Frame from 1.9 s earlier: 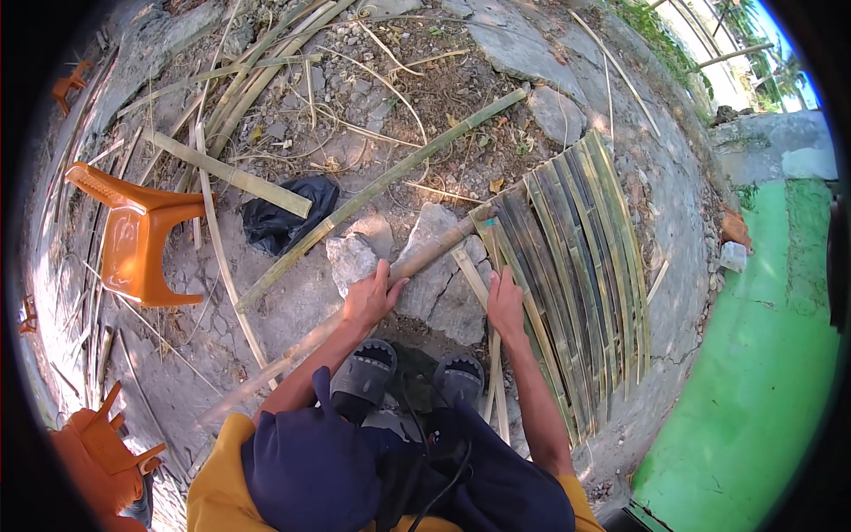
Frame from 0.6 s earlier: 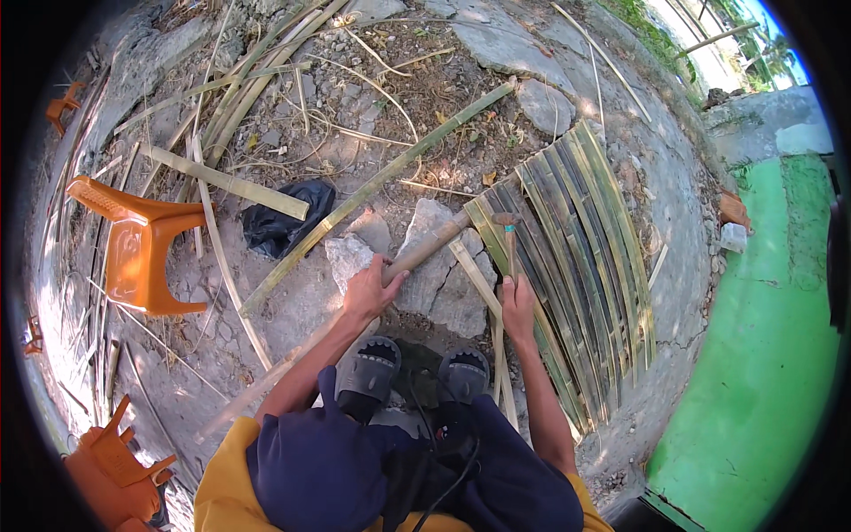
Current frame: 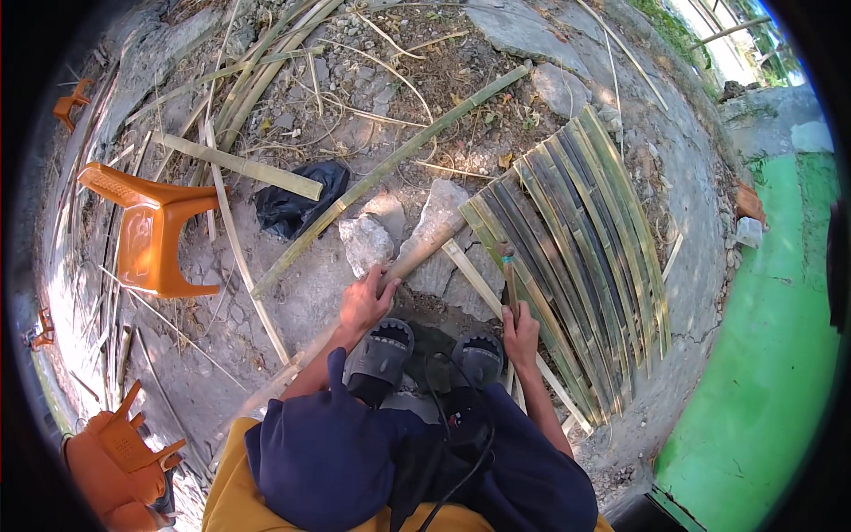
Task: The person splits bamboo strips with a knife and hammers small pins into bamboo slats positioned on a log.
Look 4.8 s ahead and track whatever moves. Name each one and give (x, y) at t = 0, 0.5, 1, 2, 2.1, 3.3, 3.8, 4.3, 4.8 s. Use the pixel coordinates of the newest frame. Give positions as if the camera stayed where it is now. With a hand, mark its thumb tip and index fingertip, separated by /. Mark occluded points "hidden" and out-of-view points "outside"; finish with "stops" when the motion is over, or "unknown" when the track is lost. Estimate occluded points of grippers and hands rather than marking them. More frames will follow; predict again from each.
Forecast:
wooden-handled hammer with teal band: (511, 281) (497, 273) (535, 271) (474, 250) (467, 252) (457, 281) (467, 278) (457, 274) (467, 271)
short bamboo slat, pale inside with dark skin: (495, 306) (525, 344) (552, 336) (551, 327) stops
right hand: (506, 303)/(512, 309) (490, 304)/(506, 296) (535, 296)/(542, 295) (476, 283)/(471, 289) (473, 285)/(469, 290) (458, 309)/(462, 301) (466, 305)/(469, 300) (456, 301)/(462, 294) (461, 298)/(469, 292)

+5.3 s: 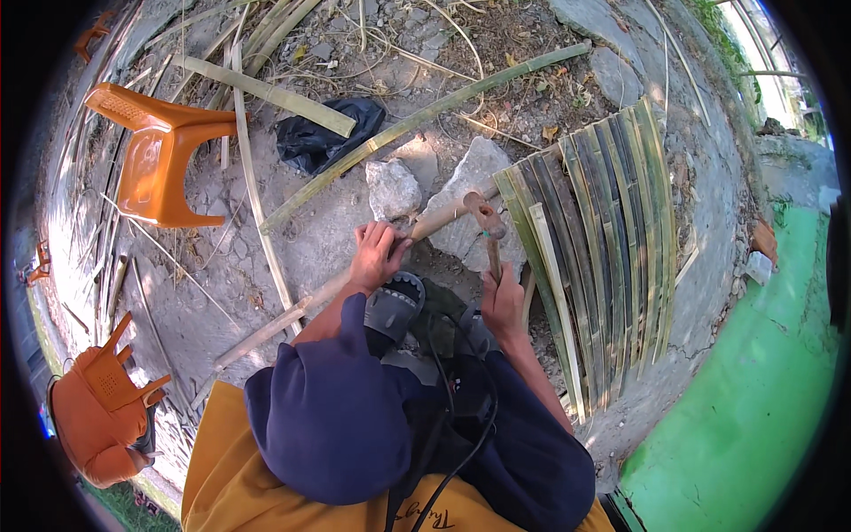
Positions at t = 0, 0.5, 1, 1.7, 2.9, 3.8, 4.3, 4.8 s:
wooden-handled hammer with teal band: (492, 247) (486, 245) (503, 243) (500, 261) (497, 266) (480, 236) (482, 235) (494, 227)
right hand: (482, 267)/(490, 265) (480, 267)/(487, 266) (495, 270)/(495, 276) (494, 288)/(495, 290) (491, 293)/(492, 292) (485, 266)/(491, 257) (487, 264)/(494, 255) (490, 259)/(494, 257)

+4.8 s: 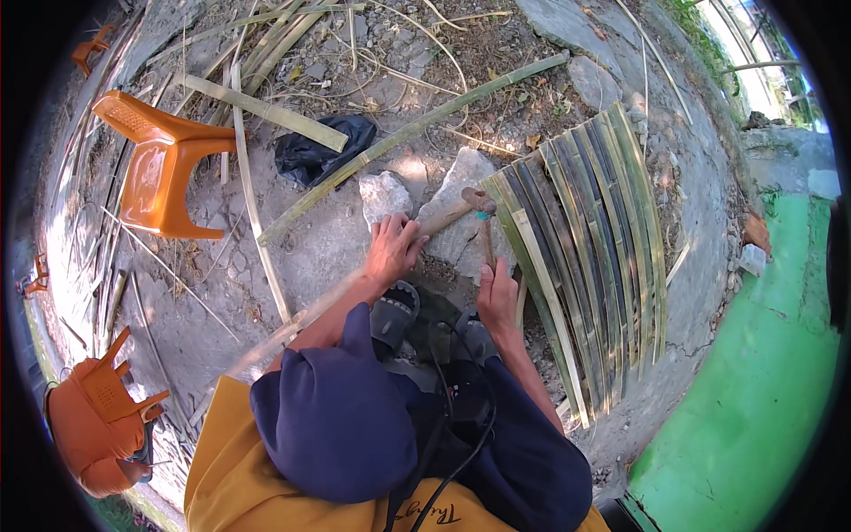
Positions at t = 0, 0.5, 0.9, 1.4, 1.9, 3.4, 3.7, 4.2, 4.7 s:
wooden-handled hammer with teal band: (485, 233) (482, 231) (479, 245) (477, 247) (478, 236) (479, 240) stops

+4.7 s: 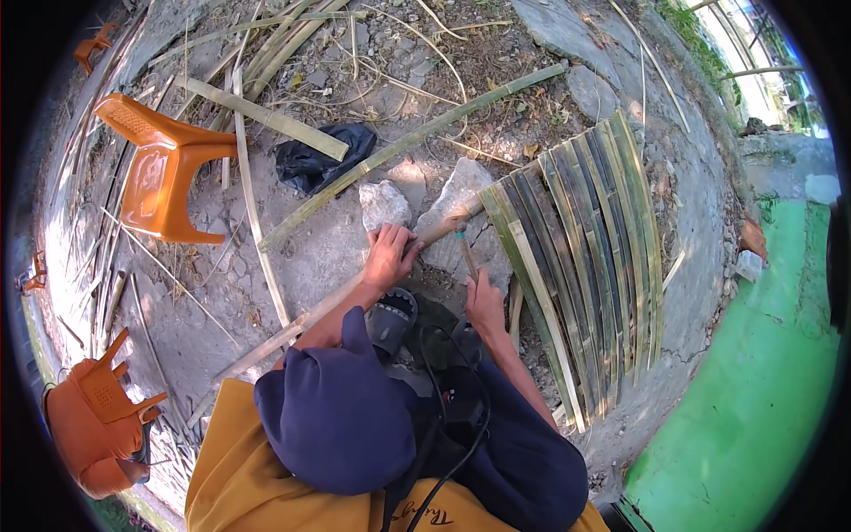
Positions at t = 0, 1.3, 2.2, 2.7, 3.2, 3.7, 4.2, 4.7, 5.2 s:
wooden-handled hammer with teal band: (465, 250) (463, 244) (463, 252) (479, 223) (459, 252) (471, 245) (468, 241) (465, 253) (496, 235)
right hand: (470, 273)/(476, 272) (470, 270)/(477, 268) (468, 273)/(476, 271) (479, 253)/(484, 254) (466, 275)/(474, 274) (473, 268)/(478, 268) (471, 269)/(476, 270) (473, 277)/(480, 275) (488, 263)/(488, 262)

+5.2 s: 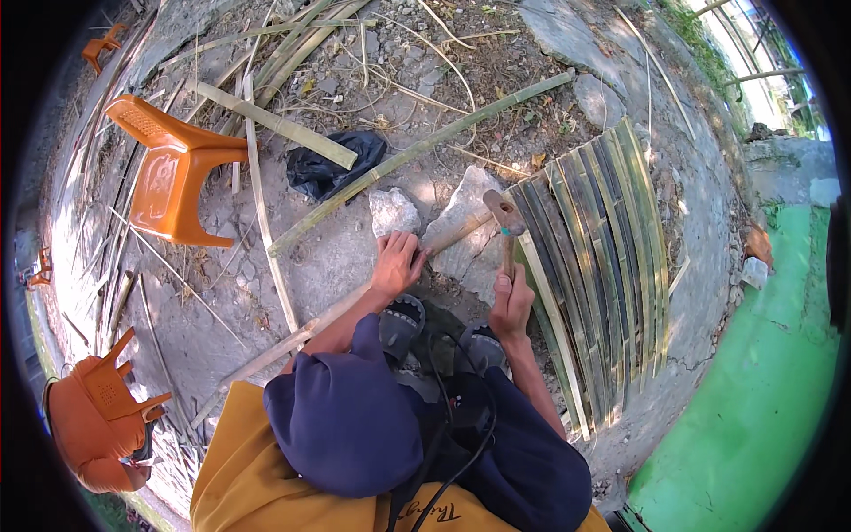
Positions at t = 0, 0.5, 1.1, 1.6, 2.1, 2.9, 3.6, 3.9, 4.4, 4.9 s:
wooden-handled hammer with teal band: (508, 243) (470, 262) (475, 257) (495, 242) (486, 271) (527, 316) (564, 302) (535, 297) (538, 293) (553, 288)
short bamboo slat, pale inside with dark skin: (561, 334) (561, 334) (561, 334) (561, 334) (561, 334) (561, 334) (552, 341) (550, 342) (541, 321) (544, 316)
left hand: (428, 249)/(417, 246) (430, 249)/(418, 247) (428, 248)/(417, 245) (427, 248)/(417, 246) (427, 248)/(424, 240) (455, 228)/(457, 222) (493, 234)/(505, 209) (488, 233)/(491, 223) (479, 230)/(490, 210) (487, 231)/(491, 213)
right hand: (499, 272)/(499, 271) (476, 285)/(482, 288) (479, 284)/(486, 282) (493, 271)/(496, 274) (487, 296)/(487, 303) (523, 338)/(524, 341) (549, 327)/(561, 328) (536, 323)/(546, 320) (539, 319)/(548, 315) (544, 318)/(554, 315)

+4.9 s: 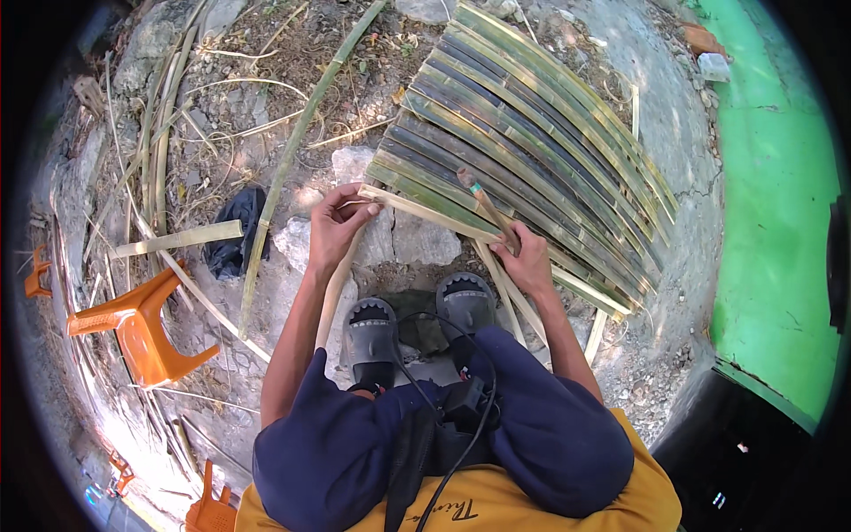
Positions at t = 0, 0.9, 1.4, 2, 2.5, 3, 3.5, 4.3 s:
wooden-handled hammer with teal band: (488, 206) (425, 176) (390, 169) (399, 164) (419, 170) (423, 178) (434, 166) (526, 182)
short bamboo slat, pale inside with dark skin: (495, 241) (470, 255) (465, 262) (467, 264) (444, 254) (445, 251) (451, 247) (483, 249)
left hand: (376, 203)/(370, 184) (377, 234)/(372, 210) (376, 251)/(376, 216) (378, 246)/(376, 215) (372, 241)/(375, 207) (370, 239)/(368, 204) (422, 250)/(433, 227) (377, 209)/(387, 185)
right hand: (497, 242)/(508, 232) (422, 242)/(444, 224) (390, 244)/(407, 212) (396, 237)/(416, 218) (411, 247)/(433, 226) (416, 247)/(432, 231) (425, 229)/(438, 222) (506, 230)/(522, 223)

